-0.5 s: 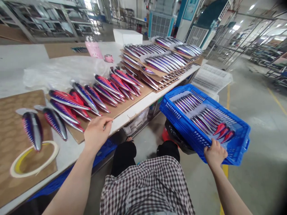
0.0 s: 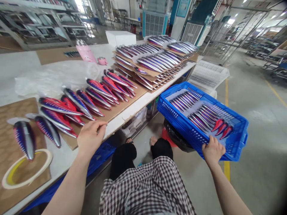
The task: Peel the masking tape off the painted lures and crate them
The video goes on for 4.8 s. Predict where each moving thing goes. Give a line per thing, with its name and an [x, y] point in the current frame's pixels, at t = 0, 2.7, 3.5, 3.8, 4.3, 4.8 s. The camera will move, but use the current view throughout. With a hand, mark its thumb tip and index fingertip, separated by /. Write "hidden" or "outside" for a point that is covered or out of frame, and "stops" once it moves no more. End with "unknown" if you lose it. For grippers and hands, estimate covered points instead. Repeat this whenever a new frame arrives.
left hand: [105, 125]/[107, 124] [109, 124]/[108, 124] [125, 183]/[128, 182] [126, 179]/[129, 179] [125, 179]/[128, 177] [125, 178]/[128, 176]
right hand: [206, 142]/[210, 136] [156, 158]/[153, 154] [157, 162]/[154, 158] stops

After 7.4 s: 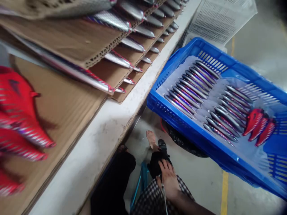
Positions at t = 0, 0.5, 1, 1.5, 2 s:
right hand: [160, 177]/[159, 162] [153, 190]/[137, 193] outside outside outside

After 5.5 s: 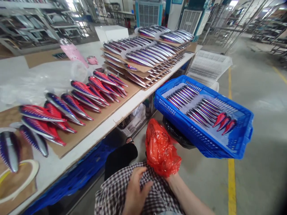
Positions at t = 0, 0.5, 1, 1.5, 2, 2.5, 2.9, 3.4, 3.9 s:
red plastic bag: hidden [147, 153] [140, 163] [137, 175] [142, 170] [147, 173] [144, 173] [142, 166] [134, 182]
pair of pink slippers: hidden hidden [163, 163] [164, 178] [171, 174] [166, 169] [175, 169] [180, 169] [167, 179]
left hand: [145, 179]/[142, 168] [131, 165]/[129, 173] [132, 169]/[130, 166] [121, 163]/[120, 166] [116, 156]/[118, 159] [142, 172]/[139, 156] [119, 161]/[121, 161] [114, 152]/[113, 148] [125, 154]/[128, 155]

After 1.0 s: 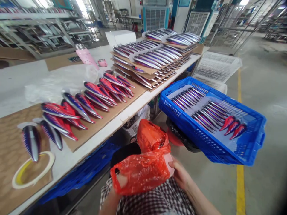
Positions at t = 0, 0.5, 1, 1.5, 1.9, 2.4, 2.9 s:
red plastic bag: [144, 162] [142, 174] [146, 170] [151, 173] [148, 173] [146, 165] [139, 180]
pair of pink slippers: [168, 164] [169, 179] [176, 175] [171, 171] [179, 171] [185, 171] [171, 180]
left hand: [137, 167]/[135, 165] [127, 161]/[125, 164] [122, 154]/[124, 157] [147, 171]/[144, 156] [125, 159]/[126, 160] [121, 150]/[120, 146] [131, 152]/[133, 154]
right hand: [169, 164]/[163, 153] [170, 175]/[161, 160] [173, 168]/[165, 159] [171, 166]/[165, 155] [180, 166]/[171, 158] [186, 166]/[175, 159] [183, 179]/[171, 166]

